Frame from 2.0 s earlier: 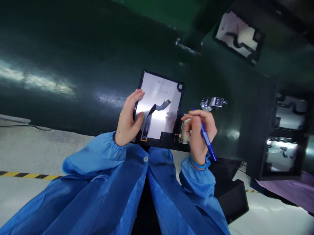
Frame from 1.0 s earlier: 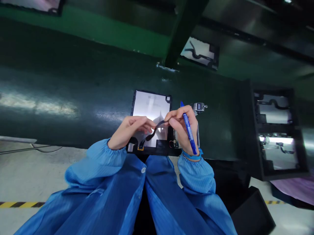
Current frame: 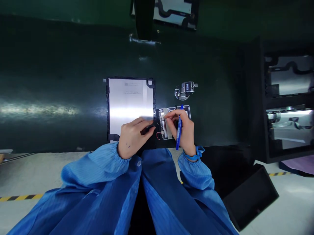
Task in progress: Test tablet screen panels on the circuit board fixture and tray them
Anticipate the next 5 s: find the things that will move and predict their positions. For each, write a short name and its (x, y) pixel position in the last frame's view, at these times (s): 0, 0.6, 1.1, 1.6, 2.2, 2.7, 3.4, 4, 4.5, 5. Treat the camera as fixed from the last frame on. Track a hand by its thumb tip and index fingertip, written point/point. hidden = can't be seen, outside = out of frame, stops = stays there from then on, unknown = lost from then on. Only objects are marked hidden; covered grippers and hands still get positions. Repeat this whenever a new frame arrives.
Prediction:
tablet screen panel with flex cable: (131, 112) (131, 112) (131, 112) (131, 114) (130, 113) (149, 108) (124, 109) (126, 111) (127, 111) (132, 112)
blue marker pen: (179, 129) (179, 129) (178, 129) (185, 129) (178, 137) (199, 123) (189, 128) (191, 128) (186, 128) (262, 126)
black two-compartment foam tray: (287, 101) (287, 101) (287, 101) (287, 101) (287, 101) (287, 101) (287, 101) (287, 101) (287, 101) (296, 106)
clear protective film: hidden hidden hidden hidden hidden (149, 108) (124, 109) (125, 111) (126, 111) (130, 112)
left hand: (153, 125)/(154, 122) (153, 126)/(153, 124) (153, 126)/(154, 124) (144, 127)/(145, 116) (85, 109)/(114, 112) (105, 102)/(126, 101) (90, 105)/(98, 100) (91, 104)/(106, 99) (94, 104)/(108, 101) (99, 104)/(115, 102)
right hand: (168, 119)/(168, 117) (168, 119)/(167, 118) (167, 120)/(167, 118) (166, 119)/(171, 112) (158, 149)/(164, 100) (173, 108)/(188, 75) (182, 114)/(179, 115) (184, 114)/(183, 118) (185, 114)/(182, 116) (250, 118)/(262, 113)

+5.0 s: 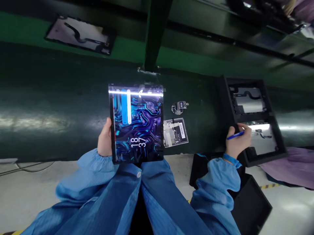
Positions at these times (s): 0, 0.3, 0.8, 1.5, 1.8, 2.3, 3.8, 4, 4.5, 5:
tablet screen panel with flex cable: (137, 123) (141, 125) (144, 129) (148, 135) (147, 135) (147, 135) (145, 140) (146, 140) (143, 139) (137, 131)
blue marker pen: (236, 135) (216, 147) (162, 159) (201, 128) (198, 144) (220, 165) (172, 103) (171, 103) (175, 105) (151, 137)
black two-compartment foam tray: (253, 121) (240, 127) (235, 127) stops
clear protective film: (137, 123) (141, 125) (144, 129) (148, 136) (148, 132) (155, 143) (97, 96) (96, 96) (95, 96) (135, 132)
left hand: (113, 116)/(126, 115) (115, 118)/(131, 117) (116, 121)/(133, 121) (119, 128)/(137, 130) (119, 128)/(137, 130) (114, 130)/(131, 132) (118, 123)/(130, 119) unknown
right hand: (227, 130)/(234, 126) (212, 137)/(220, 132) (152, 147)/(150, 137) (189, 107)/(187, 108) (181, 125)/(182, 129) (197, 143)/(195, 151) (161, 94)/(156, 80) (163, 94)/(155, 80) (165, 93)/(158, 87) (134, 143)/(133, 119)

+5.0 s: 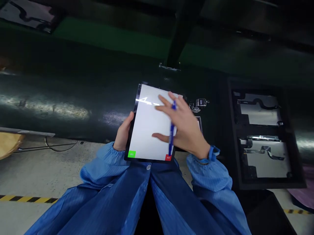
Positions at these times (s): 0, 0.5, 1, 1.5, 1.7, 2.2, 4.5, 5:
tablet screen panel with flex cable: (155, 124) (153, 122) (145, 121) (144, 123) (144, 122) (145, 123) (103, 28) (103, 28)
tablet screen panel with flex cable: (258, 109) (258, 109) (258, 109) (258, 109) (258, 109) (258, 109) (267, 114) outside
blue marker pen: (172, 128) (198, 139) (199, 132) (197, 132) (187, 134) (182, 133) outside (228, 155)
clear protective film: (155, 123) (153, 122) (146, 120) (146, 121) (146, 120) (147, 120) hidden hidden
left hand: (135, 110)/(149, 110) (132, 110)/(147, 112) (122, 113)/(127, 112) (123, 113)/(128, 113) (124, 113)/(129, 114) (125, 111)/(130, 110) (239, 118)/(243, 100) (309, 82)/(308, 79)
right hand: (154, 132)/(157, 109) (183, 124)/(180, 119) (194, 123)/(191, 122) (190, 123)/(187, 122) (179, 131)/(181, 129) (178, 131)/(181, 127) (252, 179)/(278, 173) (234, 150)/(232, 145)

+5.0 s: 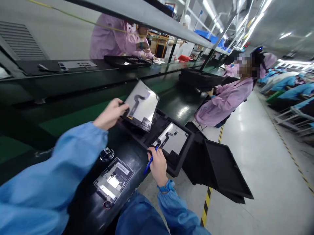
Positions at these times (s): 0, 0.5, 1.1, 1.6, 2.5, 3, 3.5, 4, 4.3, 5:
tablet screen panel with flex cable: (141, 105) outside (27, 231) (32, 223) outside (56, 214) (56, 213) (57, 211) stops
blue marker pen: (151, 160) (154, 172) (82, 222) (83, 223) (58, 211) (115, 175) stops
left hand: (129, 107)/(127, 106) outside outside outside/(4, 234) outside/(51, 217) (90, 200)/(91, 196) (88, 201)/(91, 196) (92, 200)/(93, 195) (93, 199)/(94, 195) (93, 198)/(94, 193)
right hand: (150, 153)/(147, 151) (143, 151)/(138, 151) outside/(63, 232) outside (31, 233)/(49, 222) (101, 175)/(103, 174) (101, 176)/(103, 175) (101, 177)/(102, 175) (101, 180)/(102, 177) (102, 185)/(100, 178)

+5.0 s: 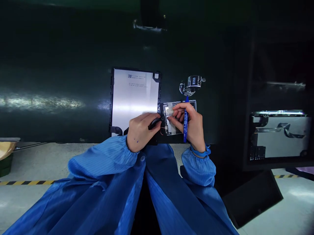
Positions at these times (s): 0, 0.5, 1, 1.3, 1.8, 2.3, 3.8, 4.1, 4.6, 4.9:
tablet screen panel with flex cable: (135, 104) (135, 102) (131, 100) (131, 101) (164, 98) (129, 102) (123, 103) (126, 103) (131, 105) (135, 110)
blue marker pen: (186, 120) (182, 117) (195, 121) (174, 131) (224, 137) (179, 128) (161, 128) (157, 127) (180, 124) (190, 90)
clear protective film: hidden hidden hidden hidden hidden (128, 102) (121, 103) (125, 103) (130, 105) (130, 110)
left hand: (158, 120)/(161, 117) (159, 119)/(161, 117) (147, 121)/(146, 108) (102, 137)/(97, 109) (133, 127)/(159, 118) (96, 96)/(110, 102) (88, 97)/(105, 96) (92, 100)/(108, 98) (92, 102)/(115, 102) (96, 105)/(107, 104)
right hand: (169, 118)/(173, 110) (167, 112)/(173, 107) (190, 107)/(183, 106) (160, 129)/(163, 108) (212, 118)/(210, 88) (153, 112)/(161, 79) (140, 126)/(171, 84) (136, 122)/(176, 86) (165, 106)/(180, 75) (172, 64)/(176, 81)

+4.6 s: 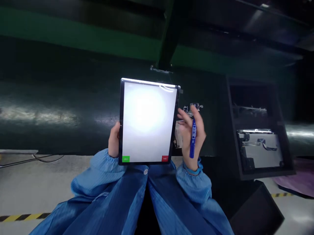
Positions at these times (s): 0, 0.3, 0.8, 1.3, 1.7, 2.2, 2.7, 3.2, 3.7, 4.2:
tablet screen panel with flex cable: (148, 122) (152, 126) (153, 125) (152, 126) (157, 132) (155, 135) (154, 134) (155, 133) (147, 131) (145, 123)
blue marker pen: (193, 137) (197, 115) (216, 146) (219, 152) (187, 111) (199, 103) (191, 98) (188, 94) (198, 95) (151, 131)
clear protective film: (148, 122) (152, 126) (157, 122) (159, 134) (152, 125) (100, 105) (107, 90) (112, 87) (111, 86) (144, 123)
left hand: (121, 119)/(136, 120) (125, 122)/(131, 121) (123, 124)/(136, 126) (123, 122)/(138, 127) (138, 130)/(144, 135) (131, 125)/(142, 129) (131, 117)/(139, 116) (131, 118)/(144, 118) (124, 116)/(136, 116) (122, 116)/(135, 115)
right hand: (181, 124)/(191, 105) (185, 99)/(185, 108) (198, 135)/(193, 127) (200, 142)/(194, 136) (165, 94)/(167, 112) (173, 108)/(184, 66) (181, 78)/(171, 77) (178, 80)/(169, 81) (191, 79)/(177, 79) (140, 147)/(132, 120)

